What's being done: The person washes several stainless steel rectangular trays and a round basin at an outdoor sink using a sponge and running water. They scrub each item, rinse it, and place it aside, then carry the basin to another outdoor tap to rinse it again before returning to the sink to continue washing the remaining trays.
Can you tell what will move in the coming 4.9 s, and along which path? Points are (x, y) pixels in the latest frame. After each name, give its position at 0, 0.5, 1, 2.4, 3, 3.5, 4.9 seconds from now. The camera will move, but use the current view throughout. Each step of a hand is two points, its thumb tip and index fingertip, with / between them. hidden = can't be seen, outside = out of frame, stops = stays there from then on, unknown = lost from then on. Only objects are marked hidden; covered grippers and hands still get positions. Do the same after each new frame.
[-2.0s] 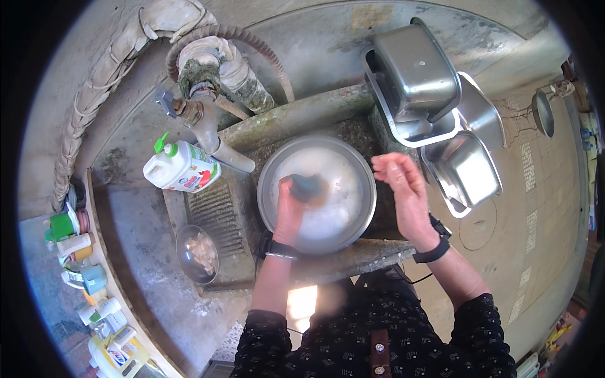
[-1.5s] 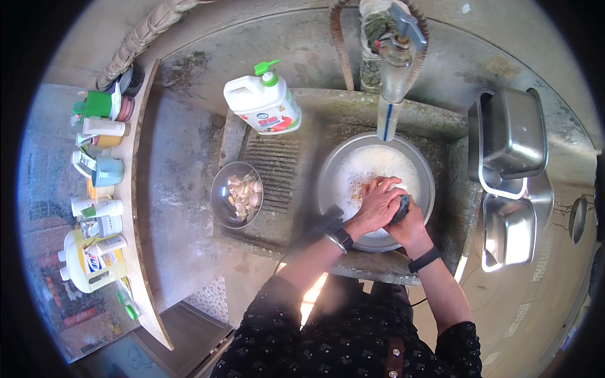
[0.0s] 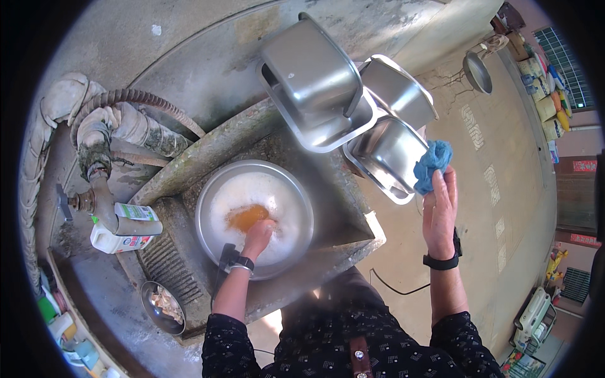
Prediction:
round stainless steel basin: (254, 219) (253, 219) (248, 220) (519, 219) (541, 237) (551, 250) (565, 235)
left hand: (272, 230)/(272, 224) (211, 240)/(195, 229) (197, 227)/(196, 228) (516, 180)/(510, 176) (546, 212)/(544, 210) (551, 230)/(551, 229) (565, 225)/(563, 224)
right hand: (439, 174)/(435, 163) (376, 207)/(367, 202) (306, 207)/(301, 210) (526, 241)/(519, 242) (543, 256)/(540, 254) (547, 269)/(546, 268) (562, 248)/(562, 248)

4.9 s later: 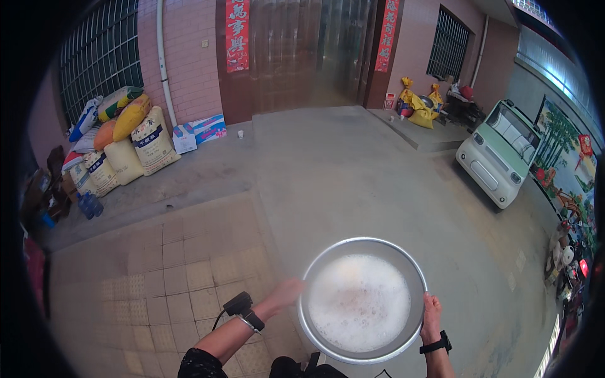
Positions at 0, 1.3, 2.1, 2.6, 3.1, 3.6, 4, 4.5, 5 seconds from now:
round stainless steel basin: (362, 301) (351, 92) (352, 71) (351, 65) (339, 58) (322, 54) (310, 52) (298, 49) (287, 46)
clear plastic strip curtain: (307, 53) (307, 53) (307, 53) (330, 45) (311, 52) (293, 57) (294, 60) hidden hidden
left hand: (306, 282)/(304, 291) (332, 85)/(330, 85) (341, 68)/(340, 68) (343, 63)/(342, 63) (327, 57)/(323, 55) (310, 52)/(305, 51) (300, 51)/(297, 52) (289, 50)/(288, 51) (279, 47)/(278, 48)
right hand: (427, 293)/(426, 305) (374, 97)/(374, 99) (367, 73)/(367, 75) (363, 65)/(362, 66) (350, 58)/(350, 59) (332, 55)/(332, 56) (316, 51)/(318, 52) (303, 47)/(305, 47) (293, 44)/(294, 44)

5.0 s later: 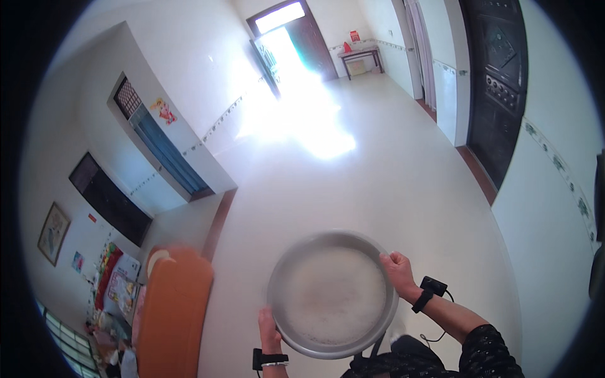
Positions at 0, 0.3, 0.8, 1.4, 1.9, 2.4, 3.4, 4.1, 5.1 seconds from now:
round stainless steel basin: (333, 295) (322, 203) (305, 123) (294, 96) (290, 85) (289, 78) (289, 69) (287, 67) (295, 61)
green mesh door curtain: (283, 52) (283, 52) (283, 52) (283, 52) (283, 52) (283, 52) (283, 52) (283, 52) (295, 54)
left hand: (269, 305)/(273, 303) (273, 223)/(279, 224) (278, 134)/(280, 136) (275, 102)/(278, 103) (276, 90)/(278, 91) (279, 82)/(279, 83) (282, 72)/(282, 72) (281, 69)/(281, 69) (292, 60)/(292, 61)
right hand: (382, 253)/(388, 265) (357, 166)/(360, 176) (329, 105)/(328, 110) (310, 85)/(309, 88) (302, 78)/(301, 80) (299, 72)/(298, 74) (297, 65)/(296, 66) (294, 64)/(294, 65) (300, 58)/(301, 59)

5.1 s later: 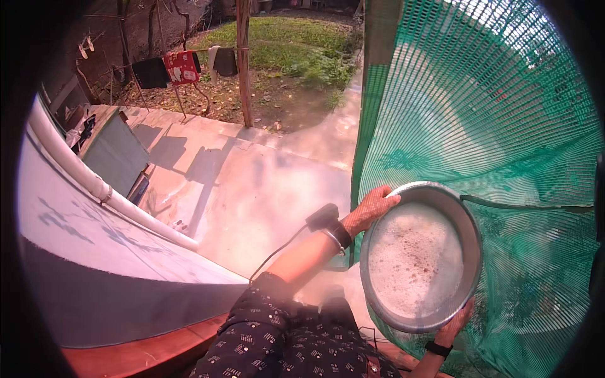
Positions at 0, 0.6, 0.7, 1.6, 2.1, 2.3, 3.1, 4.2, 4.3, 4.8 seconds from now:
round stainless steel basin: (421, 257) (425, 199) (425, 185) (407, 98) (398, 78) (396, 78) (336, 38) (337, 40) (338, 38) (367, 47)
green mesh door curtain: (477, 161) (454, 148) (445, 132) hidden hidden hidden (355, 20) stops
left hand: (395, 197)/(390, 201) (432, 154)/(432, 157) (428, 151)/(427, 155) (404, 94)/(403, 98) (389, 78)/(389, 82) (385, 80)/(385, 84) (325, 40)/(326, 41) (328, 40)/(329, 41) (329, 37)/(330, 38) (340, 45)/(337, 47)
right hand: (469, 297)/(461, 288) (458, 227)/(452, 227) (451, 201)/(446, 204) (421, 89)/(419, 93) (413, 70)/(411, 73) (412, 68)/(410, 72) (343, 31)/(343, 32) (344, 39)/(343, 41) (347, 39)/(345, 42) (378, 52)/(377, 52)

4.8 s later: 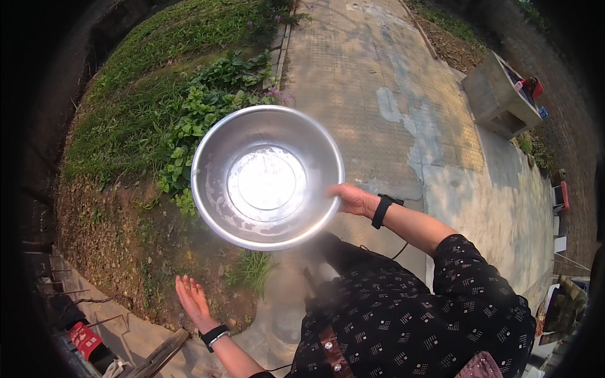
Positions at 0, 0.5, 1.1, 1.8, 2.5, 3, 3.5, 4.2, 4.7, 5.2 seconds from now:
round stainless steel basin: (268, 178) (500, 169) (545, 192) (551, 158) (547, 120) (537, 101) (530, 93) (528, 90) stops
metal tap handle: hidden hidden hidden hidden (552, 93) (541, 84) (532, 77) stops
left hand: (178, 282)/(177, 275) (284, 168)/(279, 161) (492, 108)/(489, 107) (547, 113)/(547, 114) (546, 93)/(545, 93) (538, 81)/(535, 80) (529, 74)/(527, 74) (520, 79)/(520, 80) (522, 80)/(522, 80) (524, 83)/(523, 83)
right hand: (326, 194)/(320, 194) (498, 211)/(498, 211) (539, 213)/(539, 214) (551, 174)/(551, 174) (549, 132)/(547, 131) (540, 112)/(538, 111) (534, 104)/(531, 103) (532, 101)/(530, 99) stops

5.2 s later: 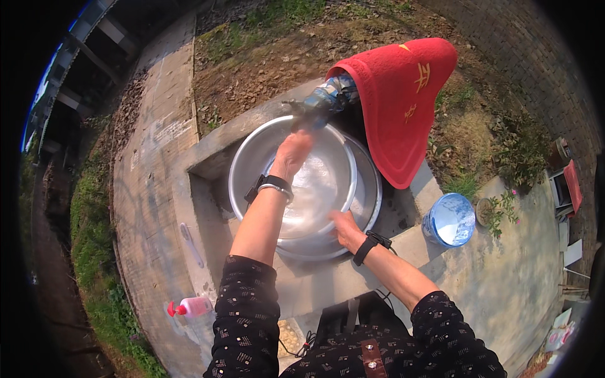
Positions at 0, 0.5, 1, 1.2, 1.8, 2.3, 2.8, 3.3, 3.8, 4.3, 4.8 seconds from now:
round stainless steel basin: (295, 181) (315, 193) (296, 183) (316, 195) (303, 188) (317, 218) (264, 333) outside outside outside outside
metal tap handle: (297, 106) (297, 106) (297, 106) (291, 106) (298, 107) (284, 128) (250, 222) hidden hidden hidden hidden
left hand: (306, 134)/(308, 133) (305, 125)/(309, 126) (274, 122)/(280, 121) (280, 103)/(291, 107) (309, 94)/(293, 113) (294, 118)/(277, 98) (227, 354)/(220, 343) outside outside outside outside
right hand: (341, 210)/(335, 211) (347, 223)/(346, 220) (335, 221)/(331, 216) (352, 228)/(346, 220) (341, 220)/(338, 217) (374, 251)/(372, 245) (357, 334)/(354, 324) outside outside outside outside

